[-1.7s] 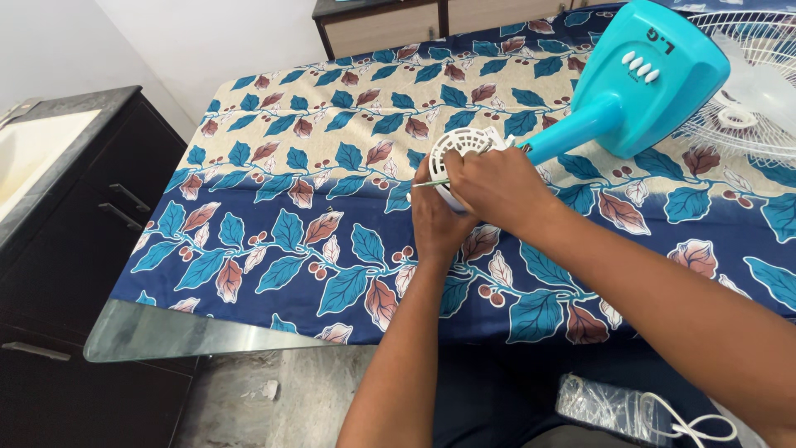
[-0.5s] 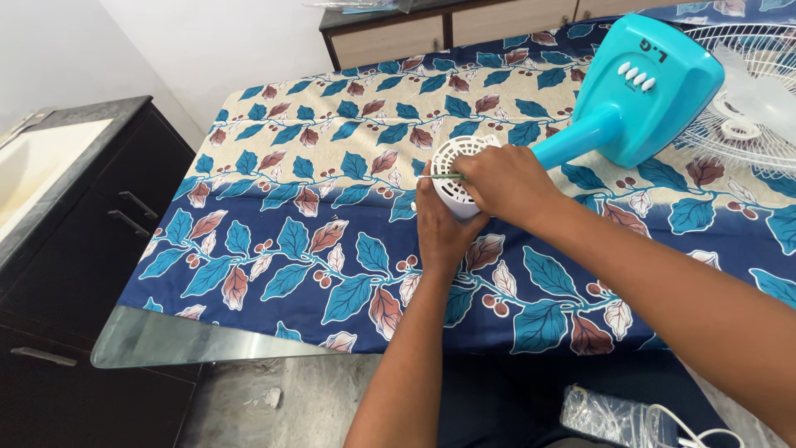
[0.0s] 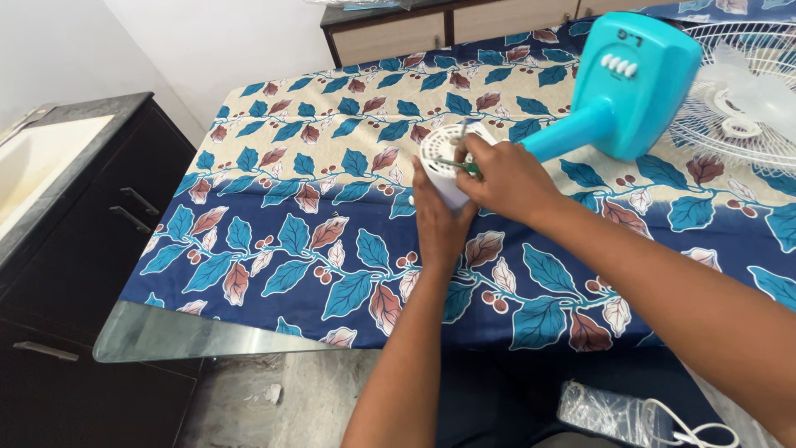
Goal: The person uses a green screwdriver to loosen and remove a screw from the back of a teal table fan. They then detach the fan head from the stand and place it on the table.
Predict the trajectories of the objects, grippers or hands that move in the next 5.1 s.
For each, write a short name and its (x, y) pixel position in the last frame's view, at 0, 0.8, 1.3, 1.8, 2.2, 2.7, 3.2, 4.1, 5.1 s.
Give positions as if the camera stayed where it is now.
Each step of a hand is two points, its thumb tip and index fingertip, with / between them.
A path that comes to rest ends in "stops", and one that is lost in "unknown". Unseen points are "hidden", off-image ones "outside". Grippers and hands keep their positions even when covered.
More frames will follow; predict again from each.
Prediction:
teal table fan with white motor head: (560, 137) (550, 139) (550, 139) (550, 139) (550, 139) (539, 143) (524, 130) (536, 133) (541, 128)
green screwdriver: (465, 167) (468, 143) (504, 192) (524, 192) (531, 181) (523, 179) (526, 177) (587, 159) (529, 141)
left hand: (479, 197)/(414, 159) (443, 163)/(440, 156) (330, 185)/(324, 183) (328, 215)/(324, 211) (339, 199)/(328, 184) (472, 204)/(418, 157) (455, 153)/(417, 132) (452, 162)/(403, 126) (446, 153)/(414, 131)
right hand: (460, 176)/(466, 158) (452, 154)/(460, 165) (490, 203)/(490, 201) (512, 201)/(513, 200) (516, 189)/(514, 191) (513, 185)/(505, 191) (517, 178)/(508, 193) (565, 146)/(567, 150) (525, 158)/(530, 111)

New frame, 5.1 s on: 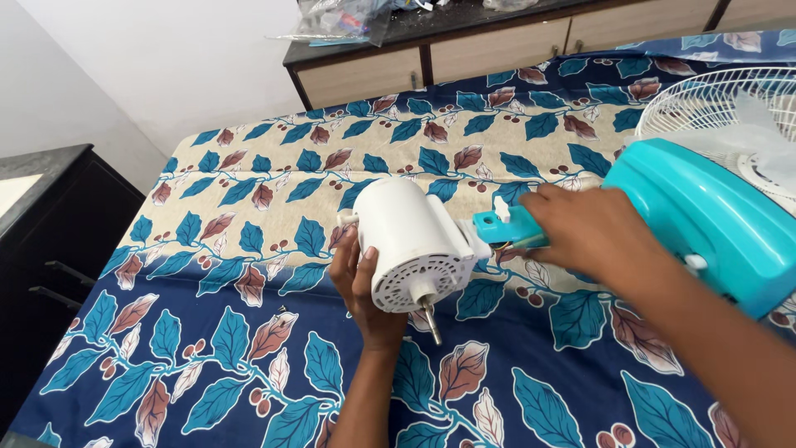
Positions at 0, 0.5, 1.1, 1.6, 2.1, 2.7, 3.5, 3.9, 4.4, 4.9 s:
teal table fan with white motor head: (541, 221) (510, 193) (511, 169) (457, 165) (474, 192) (480, 205) (468, 194) (469, 190) (473, 187) (475, 185)
green screwdriver: (527, 243) (498, 217) (494, 184) (451, 164) (514, 207) (583, 253) (563, 237) (545, 216) (530, 201) (503, 185)
left hand: (421, 262)/(374, 250) (380, 246)/(328, 218) (382, 257)/(374, 222) (409, 257)/(400, 223) (436, 275)/(423, 235) (482, 246)/(441, 190) (502, 200)/(493, 173) stops
right hand: (523, 266)/(527, 202) (501, 216)/(515, 179) (491, 198)/(517, 153) (425, 174)/(464, 159) (435, 193)/(482, 164) (558, 239)/(554, 243) (566, 244)/(553, 230) (534, 219)/(528, 204) (512, 195)/(509, 196) (520, 208)/(514, 181)

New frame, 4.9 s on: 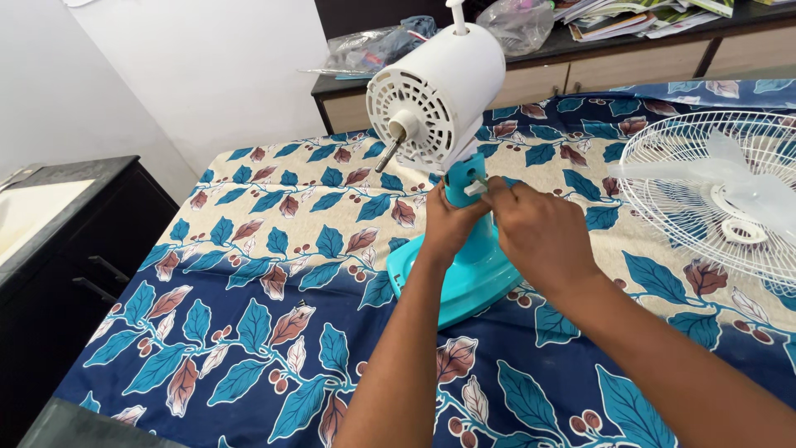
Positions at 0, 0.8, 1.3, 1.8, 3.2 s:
left hand: (491, 199)/(481, 182) (490, 204)/(483, 187) (339, 159)/(343, 123) (448, 147)/(364, 92) (452, 150)/(372, 114)

